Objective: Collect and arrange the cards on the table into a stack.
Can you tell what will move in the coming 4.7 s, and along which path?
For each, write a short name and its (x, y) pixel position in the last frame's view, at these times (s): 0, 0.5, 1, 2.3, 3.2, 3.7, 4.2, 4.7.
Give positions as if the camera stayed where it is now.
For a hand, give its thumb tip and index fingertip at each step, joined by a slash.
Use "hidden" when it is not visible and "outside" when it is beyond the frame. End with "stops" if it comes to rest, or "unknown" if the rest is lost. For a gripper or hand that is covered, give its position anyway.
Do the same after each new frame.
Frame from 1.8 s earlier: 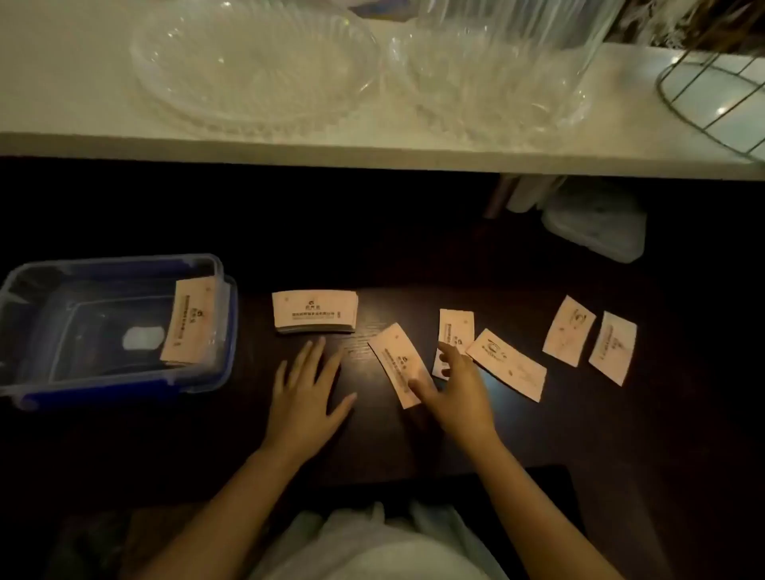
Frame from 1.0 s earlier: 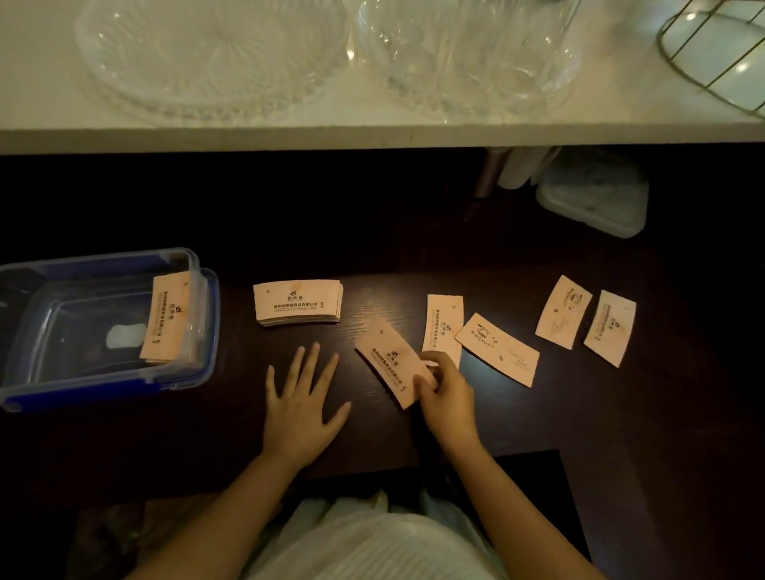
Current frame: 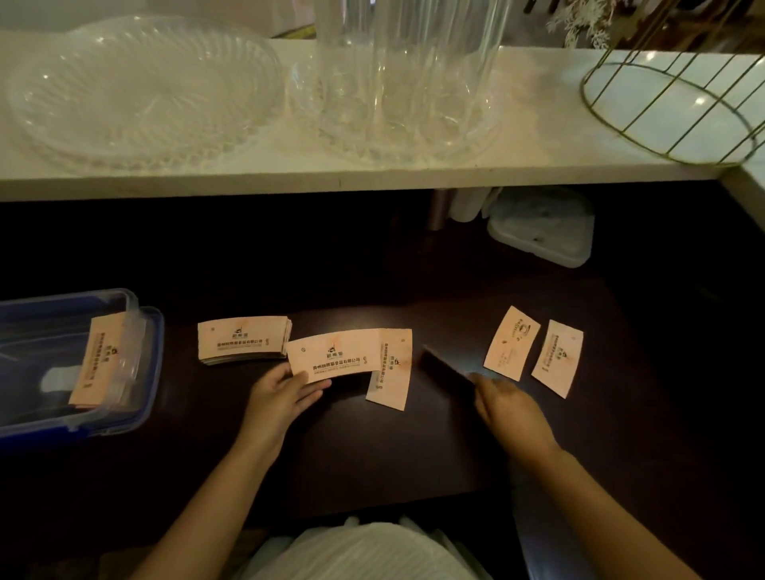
pink printed card: (335, 355) (324, 348) (276, 360) (361, 340) (400, 316) (379, 321) (357, 323) (344, 318)
pink printed card: (449, 366) (371, 361) (300, 375) (345, 358) (409, 328) (390, 327) hidden hidden
pink printed card: (391, 368) (391, 368) (387, 363) (395, 369) (441, 326) (421, 324) (396, 326) (369, 329)
pink printed card: (512, 343) (512, 343) (512, 343) (510, 334) (441, 356) (400, 354) (383, 351) (363, 342)
pink printed card: (558, 358) (558, 358) (558, 358) (558, 358) (558, 358) (556, 356) (474, 330) (382, 365)
left hand: (305, 371)/(310, 356) (326, 370)/(328, 353) (269, 392)/(271, 379) (349, 374)/(348, 358) (390, 352)/(388, 337) (374, 359)/(368, 344) (357, 360)/(351, 345) (343, 365)/(332, 342)
right hand: (473, 389)/(472, 376) (400, 364)/(395, 335) (374, 374)/(416, 361) (486, 367)/(505, 320) (467, 347)/(479, 342) (554, 361)/(602, 377) (498, 339)/(497, 314) (394, 361)/(412, 305)

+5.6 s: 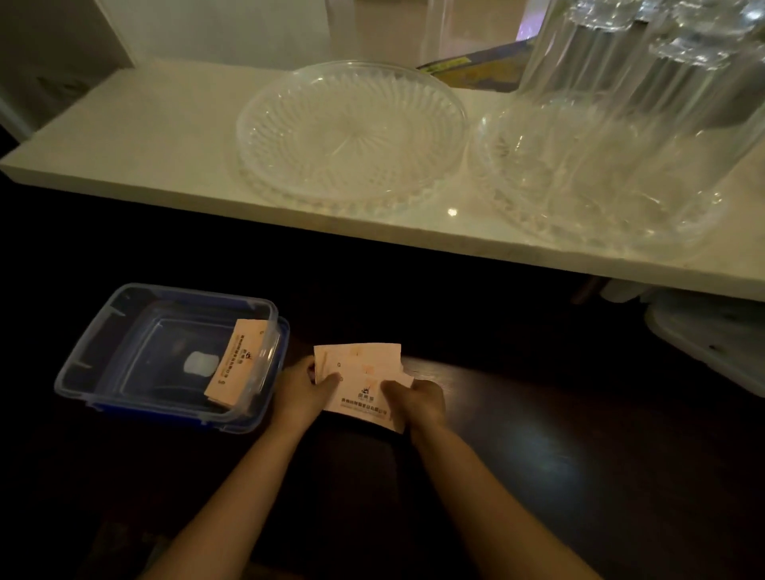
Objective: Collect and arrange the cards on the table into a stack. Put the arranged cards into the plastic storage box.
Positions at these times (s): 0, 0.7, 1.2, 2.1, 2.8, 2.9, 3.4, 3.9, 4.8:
pink printed card: (363, 393) (365, 399) (388, 433) hidden hidden hidden hidden hidden hidden
stack of pink cards: (359, 368) (363, 375) (385, 398) (493, 448) (484, 449) (482, 449) (481, 442) (464, 432) (220, 379)
left hand: (337, 374)/(326, 357) (338, 385)/(333, 354) (363, 420)/(358, 362) (459, 431)/(451, 402) (452, 467)/(456, 409) (448, 462)/(457, 413) (463, 425)/(452, 398) (454, 427)/(455, 418) (208, 371)/(216, 357)
right hand: (385, 385)/(388, 385) (384, 386)/(411, 352) (407, 428)/(407, 360) (513, 476)/(543, 426) (510, 480)/(521, 431) (509, 482)/(518, 437) (492, 472)/(504, 457) (481, 446)/(471, 426) (218, 372)/(229, 360)

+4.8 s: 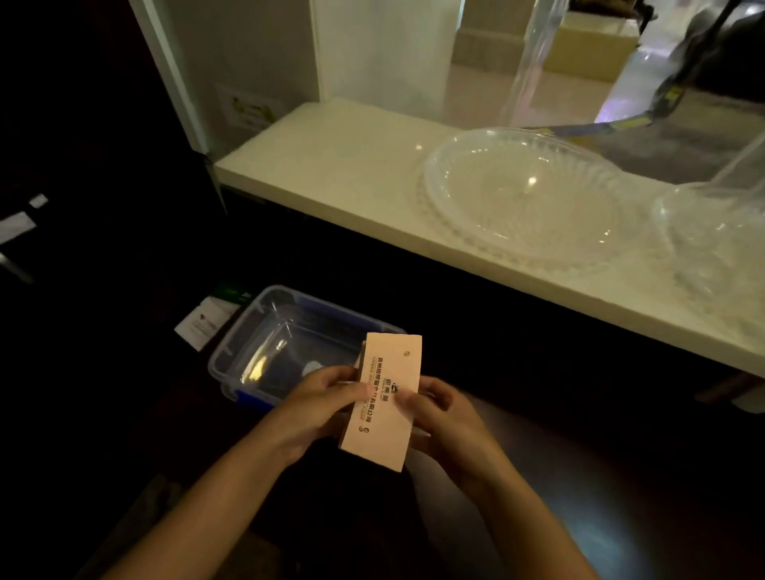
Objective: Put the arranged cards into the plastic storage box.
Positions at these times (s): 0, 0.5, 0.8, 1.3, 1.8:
stack of pink cards: (384, 399) (310, 347) (321, 366) (331, 372) (329, 368)
left hand: (368, 388)/(371, 375) (303, 342)/(302, 334) (315, 359)/(316, 355) (322, 361)/(329, 360) (320, 353)/(325, 356)
right hand: (395, 393)/(393, 382) (354, 397)/(351, 377) (357, 402)/(358, 387) (361, 402)/(364, 396) (360, 404)/(363, 394)

